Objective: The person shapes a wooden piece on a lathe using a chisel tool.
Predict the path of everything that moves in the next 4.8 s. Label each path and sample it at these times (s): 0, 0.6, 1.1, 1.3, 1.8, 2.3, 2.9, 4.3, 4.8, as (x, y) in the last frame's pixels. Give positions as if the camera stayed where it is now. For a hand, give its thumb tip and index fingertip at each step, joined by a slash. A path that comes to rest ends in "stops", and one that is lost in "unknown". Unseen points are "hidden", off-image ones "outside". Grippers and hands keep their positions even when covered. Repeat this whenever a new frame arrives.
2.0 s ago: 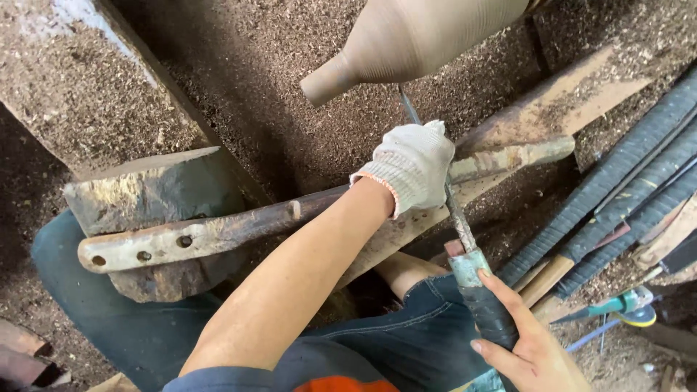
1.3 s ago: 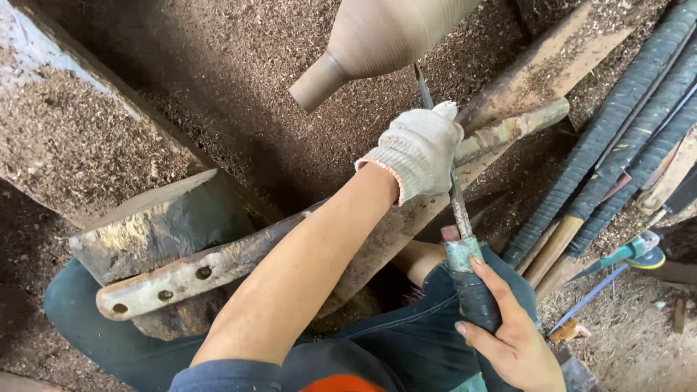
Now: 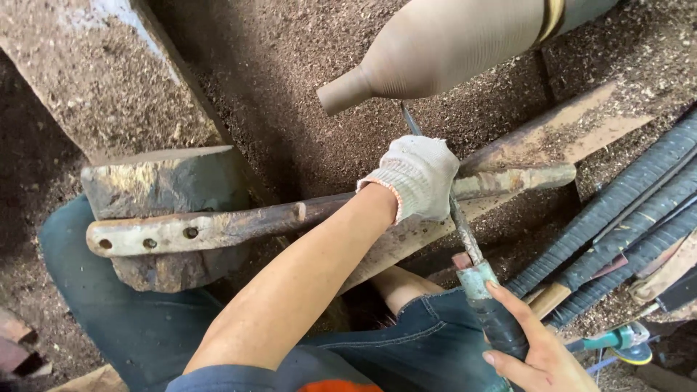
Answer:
long turning chisel with black-wrapped handle: (470, 248) (450, 256) (438, 259) (442, 259) (466, 254) (479, 246) (472, 252) (451, 271) (430, 264)
left hand: (436, 200)/(430, 187) (433, 207)/(439, 185) (427, 207)/(439, 187) (429, 210)/(438, 189) (434, 200)/(431, 187) (440, 202)/(433, 185) (437, 201)/(435, 184) (458, 177)/(444, 177) (420, 200)/(429, 181)
right hand: (489, 358)/(490, 292) (435, 355)/(455, 295) (405, 355)/(435, 297) (416, 357)/(443, 298) (468, 367)/(474, 291) (501, 353)/(497, 278) (476, 360)/(483, 288) (420, 374)/(451, 299) (402, 359)/(427, 294)

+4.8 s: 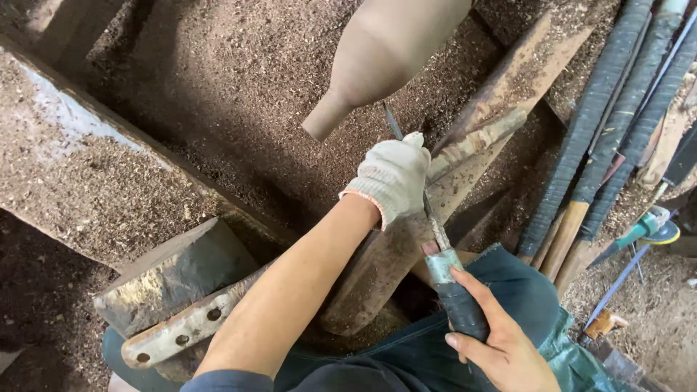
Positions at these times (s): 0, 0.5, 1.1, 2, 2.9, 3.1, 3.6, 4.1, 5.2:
long turning chisel with black-wrapped handle: (441, 241) (455, 227) (461, 219) (451, 237) (462, 220) stops
left hand: (412, 186)/(414, 165) (415, 185)/(407, 165) (415, 180)/(407, 166) (420, 189)/(419, 168) (398, 173)/(390, 150) (399, 174)/(393, 153) (403, 155)/(392, 142) (399, 169)/(389, 145) (399, 169)/(390, 146)
right hand: (445, 336)/(449, 268) (485, 327)/(473, 261) (509, 314)/(491, 255) (463, 343)/(465, 271) (512, 300)/(480, 239) (510, 297)/(481, 237) (488, 308)/(466, 246) (498, 299)/(474, 238) (500, 298)/(475, 240)

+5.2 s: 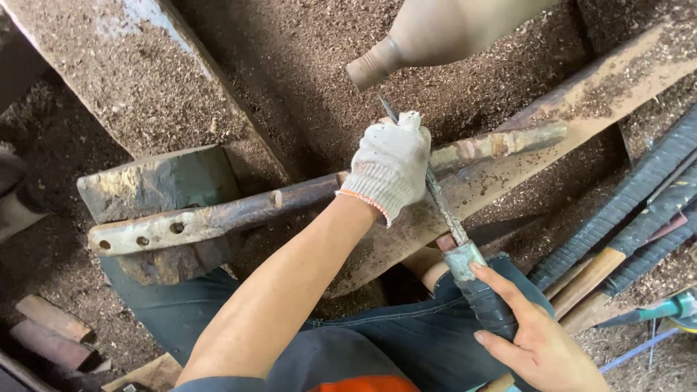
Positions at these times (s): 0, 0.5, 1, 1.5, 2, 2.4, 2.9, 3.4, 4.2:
long turning chisel with black-wrapped handle: (458, 236) (463, 228) (451, 235) (460, 231) (467, 229) (460, 231) (453, 234) (480, 281) (494, 236)
left hand: (413, 163)/(411, 136) (410, 170)/(407, 148) (412, 171)/(412, 136) (411, 167)/(411, 144) (412, 171)/(407, 154) (411, 171)/(408, 153) (413, 173)/(411, 146) (382, 117)/(361, 72) (404, 148)/(421, 113)
right hand: (479, 335)/(474, 264) (494, 330)/(483, 261) (466, 338)/(467, 269) (485, 334)/(479, 263) (503, 334)/(489, 263) (490, 337)/(478, 262) (474, 345)/(473, 273) (511, 339)/(504, 317) (554, 295)/(542, 270)

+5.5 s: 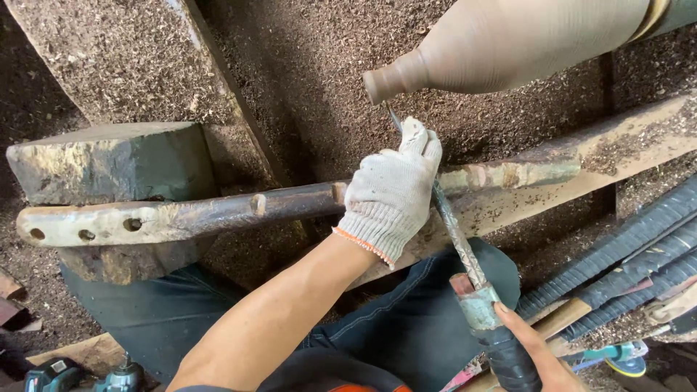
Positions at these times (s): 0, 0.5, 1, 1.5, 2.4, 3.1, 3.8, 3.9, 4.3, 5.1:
long turning chisel with black-wrapped handle: (470, 266) (460, 274) (458, 274) (475, 268) (464, 275) (479, 269) (464, 274) (461, 273) (458, 273) (478, 268)
left hand: (417, 178)/(429, 137) (418, 176)/(429, 138) (416, 177)/(429, 142) (416, 178)/(422, 152) (417, 174)/(427, 148) (417, 179)/(419, 153) (419, 179)/(424, 147) (419, 176)/(427, 144) (419, 178)/(426, 150) (417, 180)/(418, 160)
right hand: (496, 385)/(503, 310) (468, 386)/(482, 312) (465, 384)/(478, 308) (505, 382)/(506, 302) (483, 389)/(491, 311) (515, 391)/(513, 311) (479, 390)/(488, 312) (475, 391)/(484, 311) (470, 388)/(480, 310) (509, 380)/(505, 301)

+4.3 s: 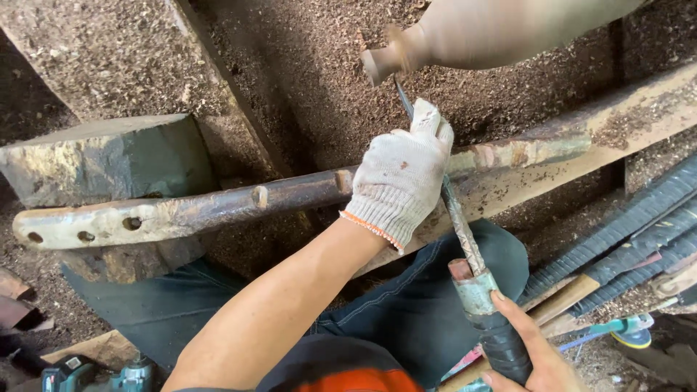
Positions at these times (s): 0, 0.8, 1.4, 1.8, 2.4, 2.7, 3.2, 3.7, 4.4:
long turning chisel with black-wrapped handle: (473, 257) (492, 252) (481, 254) (472, 255) (474, 251) (484, 253) (488, 252) (474, 251) (474, 261)
left hand: (431, 161)/(438, 131) (429, 163)/(430, 141) (428, 165)/(431, 143) (433, 151)/(434, 139) (423, 158)/(427, 141) (426, 154)/(427, 140) (425, 165)/(427, 143) (425, 159)/(428, 144) (370, 106)/(360, 30)
right hand: (486, 371)/(494, 294) (525, 362)/(519, 284) (505, 368)/(508, 288) (488, 369)/(494, 292) (502, 367)/(505, 288) (512, 367)/(514, 286) (521, 365)/(520, 284) (500, 366)/(503, 289) (502, 376)/(503, 301)

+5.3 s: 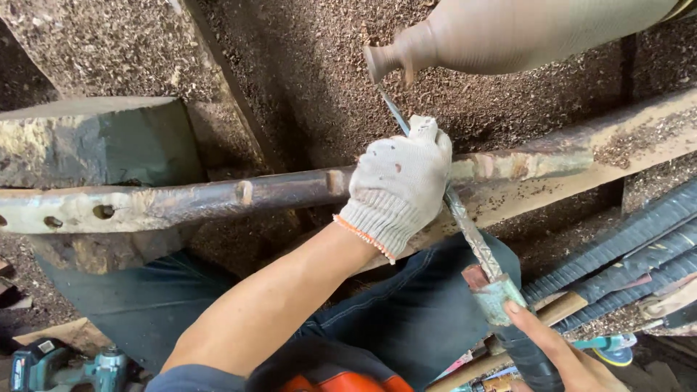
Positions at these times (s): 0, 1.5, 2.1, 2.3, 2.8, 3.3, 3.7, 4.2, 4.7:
long turning chisel with black-wrapped handle: (489, 264) (470, 263) (475, 260) (482, 258) (476, 257) (462, 264) (437, 273) (442, 265) (444, 261)
left hand: (433, 166)/(433, 152) (433, 164)/(434, 149) (433, 159)/(433, 145) (433, 168)/(430, 150) (433, 167)/(432, 149) (441, 158)/(445, 142) (446, 171)/(454, 153) (458, 159)/(454, 151) (460, 151)/(450, 141)
right hand: (518, 374)/(522, 307) (476, 376)/(490, 301) (493, 378)/(504, 301) (504, 372)/(507, 295) (495, 373)/(503, 297) (459, 383)/(478, 308) (407, 386)/(437, 317) (419, 379)/(443, 302) (415, 374)/(442, 299)

